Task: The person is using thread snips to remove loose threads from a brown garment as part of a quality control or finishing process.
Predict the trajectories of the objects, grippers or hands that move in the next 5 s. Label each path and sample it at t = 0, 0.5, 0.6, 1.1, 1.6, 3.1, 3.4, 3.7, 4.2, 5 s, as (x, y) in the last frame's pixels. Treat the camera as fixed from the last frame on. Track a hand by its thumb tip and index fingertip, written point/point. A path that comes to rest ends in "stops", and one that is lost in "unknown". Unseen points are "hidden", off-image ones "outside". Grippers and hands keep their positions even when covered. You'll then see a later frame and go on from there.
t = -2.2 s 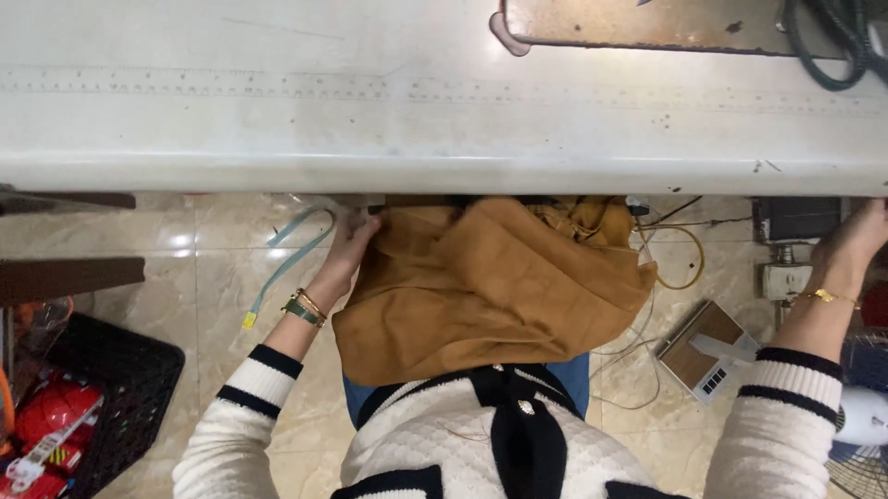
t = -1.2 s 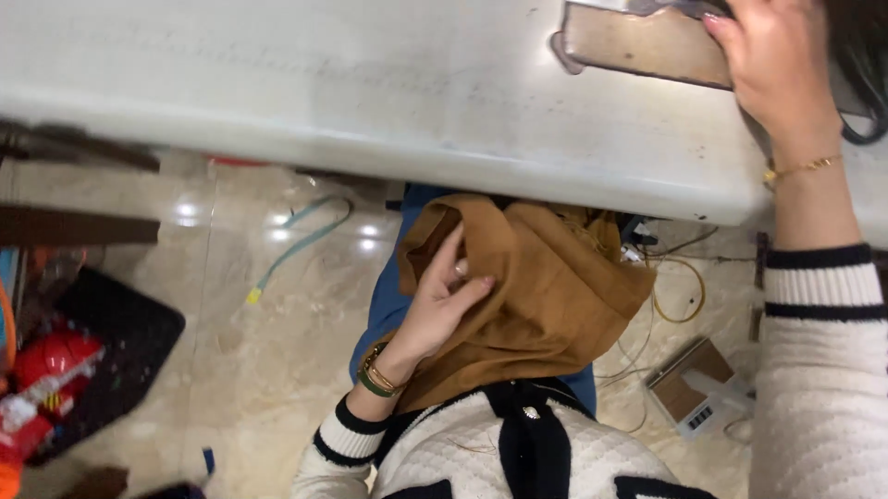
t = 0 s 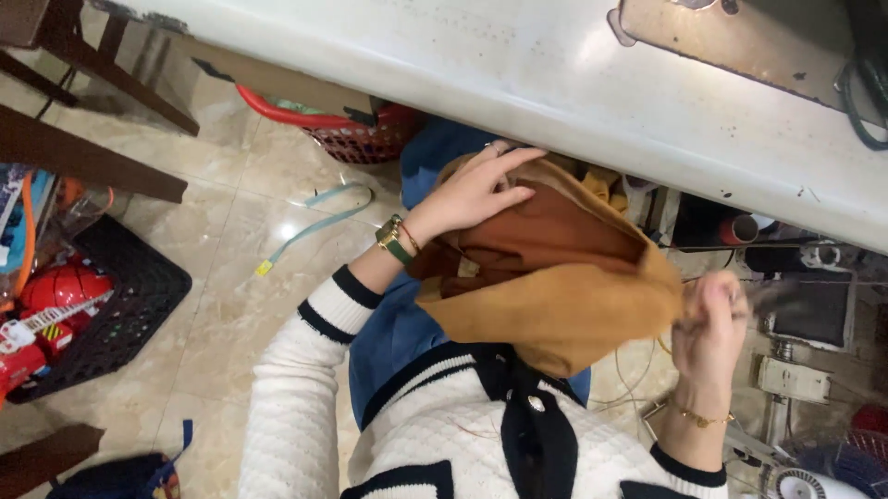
brown garment: (548, 270) (535, 249) (527, 245) (521, 226) (500, 228) (516, 231) (517, 236) (517, 228) (506, 224) (502, 214)
silver thread snips: (531, 305) (573, 283) (607, 289) (725, 238) (519, 180) (627, 227) (642, 228) (653, 233) (604, 200) (527, 210)
left hand: (525, 183)/(546, 150) (507, 150)/(492, 154) (494, 142)/(485, 150) (438, 160)/(436, 165) (437, 172)/(448, 172) (444, 225)/(436, 227) (485, 219)/(511, 221) (488, 205)/(499, 221) (479, 206)/(473, 186) (500, 202)/(493, 183)
right hand: (709, 290)/(702, 300) (564, 296)/(572, 246) (597, 288)/(603, 269) (703, 227)/(709, 201) (498, 180)/(485, 168) (633, 216)/(626, 209) (640, 212)/(637, 211) (644, 233)/(646, 216) (592, 203)/(618, 176) (523, 213)/(513, 174)

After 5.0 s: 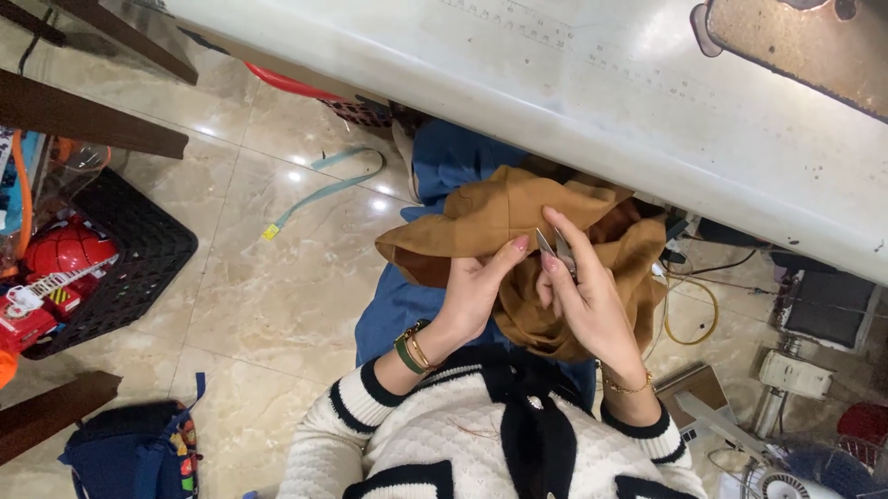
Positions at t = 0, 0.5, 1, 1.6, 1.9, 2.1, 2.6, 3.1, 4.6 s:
silver thread snips: (558, 255) (559, 254) (579, 243) (558, 253) (559, 253) (560, 254) (572, 252) (562, 253) (611, 245)
left hand: (527, 239)/(520, 213) (530, 244)/(526, 218) (541, 253)/(539, 230) (527, 242)/(524, 216) (526, 243)/(523, 216) (525, 244)/(523, 218) (531, 248)/(531, 221) (528, 243)/(522, 215) (530, 255)/(528, 231)
right hand: (552, 259)/(545, 209) (554, 253)/(547, 210) (574, 243)/(554, 226) (555, 255)/(549, 209) (555, 254)/(548, 210) (556, 254)/(548, 210) (572, 247)/(557, 209) (564, 259)/(550, 218) (586, 227)/(582, 234)

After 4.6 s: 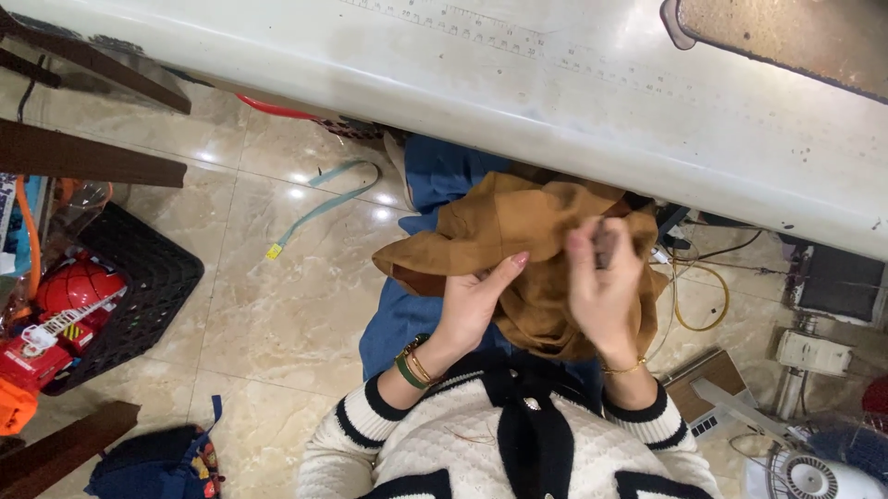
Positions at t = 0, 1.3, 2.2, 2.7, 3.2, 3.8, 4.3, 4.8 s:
brown garment: (527, 258) (519, 266) stops
silver thread snips: (602, 247) (557, 259) (546, 283) (538, 260) (525, 257) (530, 263) (525, 266) (567, 276)
left hand: (523, 262)/(519, 238) (505, 247)/(488, 231) (498, 258)/(494, 265) (499, 245)/(495, 233) (500, 248)/(494, 239) (490, 248)/(485, 246) (493, 252)/(482, 254) (499, 260)/(488, 259)
right hand: (576, 230)/(573, 237) (553, 259)/(528, 236) (517, 244)/(509, 241) (534, 260)/(530, 237) (523, 259)/(511, 261) (533, 267)/(522, 273) (511, 273)/(525, 246) (515, 278)/(541, 228)

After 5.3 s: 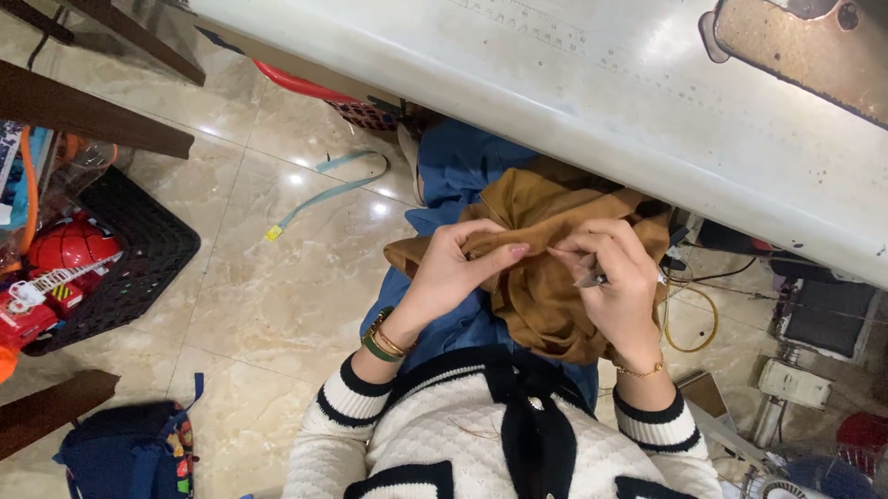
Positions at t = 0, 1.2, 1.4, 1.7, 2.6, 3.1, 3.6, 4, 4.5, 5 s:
silver thread snips: (594, 279) (600, 255) (542, 269) (603, 242) (659, 249) (551, 239) (552, 237) (563, 240) (549, 237) (574, 265)
left hand: (531, 254)/(527, 253) (479, 255)/(487, 233) (477, 258)/(489, 248) (408, 209)/(415, 208) (494, 221)/(505, 223) (515, 240)/(534, 245) (512, 246)/(526, 240) (508, 248)/(522, 238) (511, 246)/(527, 238) (516, 253)/(530, 250)
right hand: (552, 243)/(560, 245) (575, 236)/(551, 203) (503, 270)/(489, 241) (585, 231)/(580, 222) (644, 255)/(668, 216) (541, 246)/(552, 210) (544, 242)/(559, 204) (544, 248)/(572, 196) (541, 244)/(548, 203) (532, 237)/(543, 213)

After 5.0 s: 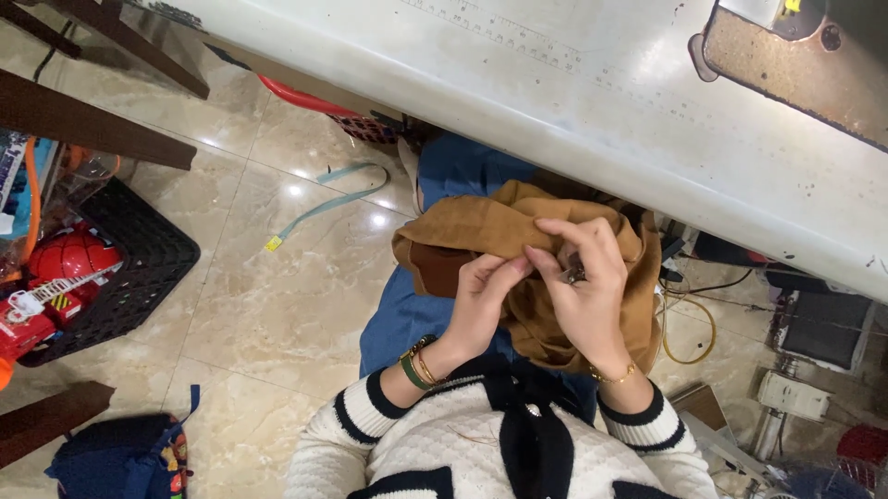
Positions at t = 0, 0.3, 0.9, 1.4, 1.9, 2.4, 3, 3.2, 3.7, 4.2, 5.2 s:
silver thread snips: (572, 273) (602, 258) (594, 280) (558, 319) (614, 276) (660, 252) (566, 260) (567, 260) (585, 281) (584, 315) (556, 280)
left hand: (515, 262)/(529, 259) (505, 250)/(517, 271) (523, 254)/(530, 260) (455, 202)/(470, 210) (532, 266)/(512, 250) (516, 236)/(526, 251) (514, 231)/(523, 240) (516, 232)/(524, 243) (526, 247)/(532, 247) (532, 264)/(534, 270) (526, 282)/(525, 268)
right hand: (531, 246)/(541, 222) (572, 228)/(575, 235) (581, 245)/(578, 255) (546, 294)/(544, 299) (588, 253)/(578, 245) (621, 231)/(643, 226) (550, 265)/(559, 228) (552, 265)/(565, 228) (536, 257)/(545, 243) (551, 271)/(552, 279) (516, 276)/(510, 240)

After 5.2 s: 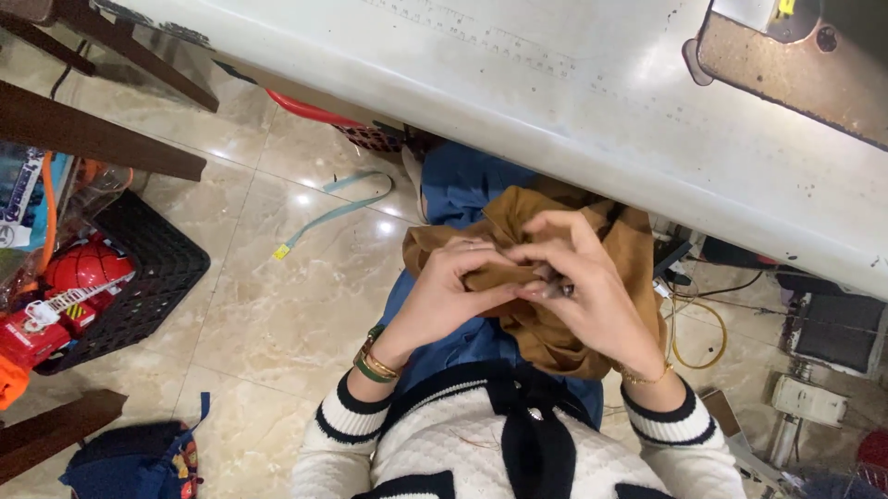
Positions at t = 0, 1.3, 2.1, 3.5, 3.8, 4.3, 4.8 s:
silver thread snips: (558, 286) (613, 276) (628, 267) (572, 289) (576, 318) (591, 315) (583, 302)
left hand: (528, 288)/(527, 274) (524, 247)/(537, 236) (533, 256)/(557, 253) (520, 240)/(532, 263) (506, 242)/(521, 264) (498, 237)/(511, 259) (519, 249)/(531, 259)
right hand: (519, 282)/(512, 246) (601, 276)/(622, 245) (585, 259)/(635, 216) (558, 267)/(557, 276) (568, 292)/(565, 300) (559, 286)/(560, 273) (557, 273)/(557, 284)

